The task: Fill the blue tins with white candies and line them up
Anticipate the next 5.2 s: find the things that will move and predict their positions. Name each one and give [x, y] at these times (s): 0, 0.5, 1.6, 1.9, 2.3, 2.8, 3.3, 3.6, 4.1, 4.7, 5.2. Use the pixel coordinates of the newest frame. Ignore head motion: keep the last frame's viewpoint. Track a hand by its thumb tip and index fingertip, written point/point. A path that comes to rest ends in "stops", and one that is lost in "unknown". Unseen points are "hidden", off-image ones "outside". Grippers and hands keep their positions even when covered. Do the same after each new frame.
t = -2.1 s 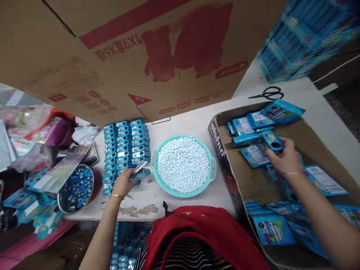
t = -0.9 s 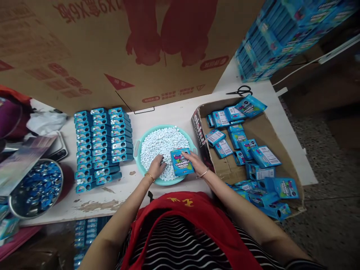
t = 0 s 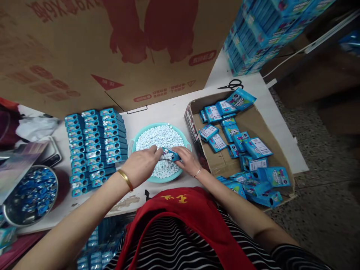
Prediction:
narrow metal scoop: [165, 156] [147, 158] [165, 157] [155, 151] [162, 157] [161, 157] [168, 157] [148, 160] [164, 157] [166, 157] [177, 150]
blue candy tin: [171, 154] [180, 148] [171, 155] [174, 153] [184, 146] [175, 151] [170, 155] [179, 150] [186, 146] [171, 154] [174, 156]
left hand: [153, 159]/[160, 155] [143, 163]/[145, 162] [155, 159]/[158, 162] [146, 159]/[147, 157] [163, 160]/[165, 157] [154, 162]/[157, 157] [156, 162]/[158, 164] [142, 163]/[145, 162] [161, 162]/[162, 157] [156, 160]/[160, 159] [167, 160]/[169, 149]
right hand: [175, 160]/[170, 151] [180, 155]/[181, 145] [176, 160]/[171, 150] [178, 158]/[175, 148] [183, 153]/[186, 143] [181, 156]/[177, 147] [176, 160]/[171, 150] [179, 156]/[180, 146] [184, 153]/[187, 144] [177, 160]/[172, 150] [170, 162]/[171, 151]

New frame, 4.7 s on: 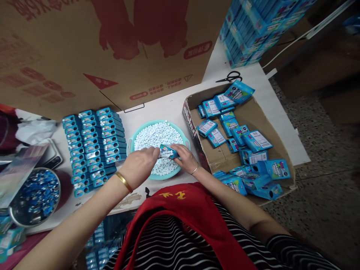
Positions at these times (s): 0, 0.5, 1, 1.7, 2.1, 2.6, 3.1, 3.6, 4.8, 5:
narrow metal scoop: [163, 154] [174, 148] [125, 166] [126, 168] [159, 157] [159, 154] [161, 154] [146, 151] [164, 155] [166, 154]
blue candy tin: [169, 151] [173, 153] [121, 170] [114, 165] stops
blue candy tin: [206, 127] [206, 127] [204, 130] [201, 126] [220, 121] [186, 148] [170, 152] [175, 147] [172, 152] [172, 151]
left hand: [154, 157]/[158, 156] [164, 157]/[166, 147] [123, 176]/[122, 169] [122, 175]/[124, 171] [159, 161]/[161, 159] [154, 159]/[155, 154] [151, 160]/[153, 157] [140, 158]/[141, 155] [155, 158]/[158, 157] [154, 158]/[156, 161]
right hand: [175, 157]/[170, 147] [168, 160]/[169, 149] [207, 134]/[204, 127] [200, 133]/[202, 122] [213, 125]/[223, 118] [187, 155]/[189, 144] [179, 157]/[171, 149] [181, 153]/[178, 144] [181, 157]/[174, 148] [181, 157]/[174, 149]

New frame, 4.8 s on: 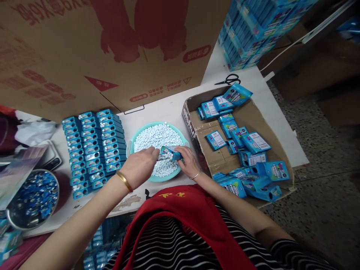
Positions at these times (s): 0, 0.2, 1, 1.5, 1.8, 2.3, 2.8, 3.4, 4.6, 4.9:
narrow metal scoop: [163, 157] [165, 156] [162, 150] [158, 155] [164, 155] [150, 158] [160, 154] [165, 157] [118, 170] [124, 167]
blue candy tin: [171, 154] [171, 152] [176, 144] [172, 148] [169, 152] [176, 145] [179, 144] [170, 154] [120, 172] [114, 174]
left hand: [154, 160]/[157, 159] [153, 160]/[156, 163] [159, 156]/[163, 151] [150, 160]/[153, 156] [152, 159]/[156, 159] [145, 162]/[147, 161] [156, 160]/[156, 156] [154, 161]/[158, 164] [118, 177]/[116, 173] [124, 177]/[122, 172]
right hand: [180, 159]/[173, 150] [180, 159]/[173, 150] [182, 153]/[184, 144] [180, 155]/[175, 147] [177, 158]/[171, 150] [183, 154]/[181, 145] [184, 152]/[185, 144] [177, 159]/[172, 151] [206, 141]/[216, 124] [225, 132]/[213, 131]

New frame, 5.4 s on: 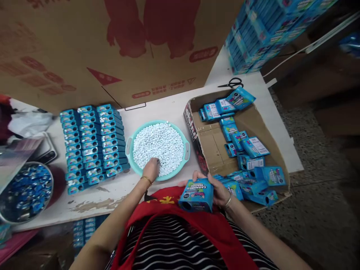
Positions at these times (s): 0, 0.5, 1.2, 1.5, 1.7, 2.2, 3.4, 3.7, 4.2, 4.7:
narrow metal scoop: [158, 161] [161, 159] [158, 155] [163, 158] [164, 157] [145, 156] [165, 157] [150, 150] [158, 153] [158, 156]
blue candy tin: [197, 196] [195, 192] [184, 152] [175, 155] [173, 156] [178, 144] [172, 155] [175, 153] [183, 148] [183, 151]
left hand: [159, 164]/[159, 162] [161, 161]/[162, 158] [152, 160]/[152, 155] [155, 164]/[157, 161] [155, 163]/[158, 160] [140, 161]/[143, 160] [154, 161]/[157, 161] [143, 158]/[145, 154] [158, 157]/[161, 154] [152, 159]/[154, 154]
right hand: [208, 177]/[195, 178] [199, 183]/[188, 177] [185, 159]/[187, 152] [181, 160]/[177, 154] [180, 161]/[176, 155] [178, 151]/[182, 142] [178, 161]/[174, 153] [180, 158]/[178, 151] [182, 156]/[188, 148] [185, 157]/[186, 149]

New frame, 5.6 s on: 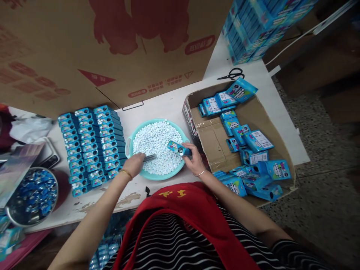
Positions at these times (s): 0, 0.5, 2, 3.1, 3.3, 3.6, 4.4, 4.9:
narrow metal scoop: [150, 157] [163, 154] [113, 189] [148, 155] [152, 156] [158, 156] [159, 156] [166, 155]
blue candy tin: [179, 149] [184, 147] [121, 191] [114, 179] stops
blue candy tin: [242, 90] [242, 90] [242, 90] [210, 122] [210, 135] [205, 140] [174, 150] [171, 152]
left hand: [143, 162]/[146, 160] [159, 158]/[160, 154] [120, 196]/[115, 192] [142, 162]/[143, 159] unknown
right hand: [184, 155]/[184, 147] [186, 153]/[189, 145] [160, 183]/[158, 178] [207, 124]/[211, 117] [208, 138]/[213, 132] [202, 148]/[206, 139] [182, 156]/[176, 146] [178, 158]/[172, 149]

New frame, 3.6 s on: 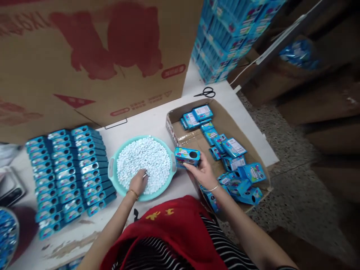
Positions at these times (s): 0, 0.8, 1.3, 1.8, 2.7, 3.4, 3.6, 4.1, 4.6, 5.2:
narrow metal scoop: [145, 175] [145, 176] [151, 175] [146, 171] [149, 175] [132, 173] [134, 173] [144, 171] [145, 178] [137, 175]
blue candy tin: [187, 156] [160, 169] [156, 171] [164, 166] [156, 172] [157, 170] [156, 170] [161, 174] [154, 175] [163, 168]
left hand: [147, 176]/[148, 172] [137, 184]/[140, 178] [137, 181]/[142, 182] [145, 175]/[146, 173] [137, 182]/[140, 180] [125, 182]/[127, 179] [131, 179]/[133, 177] [142, 175]/[143, 170] [135, 185]/[138, 182] [131, 180]/[133, 179]
right hand: [185, 164]/[189, 154] [168, 173]/[162, 164] [165, 175]/[158, 167] [170, 170]/[168, 162] [166, 175]/[159, 167] [165, 174]/[160, 166] [160, 177]/[161, 167] [163, 180]/[165, 171] [162, 178]/[156, 171] [168, 174]/[166, 165]

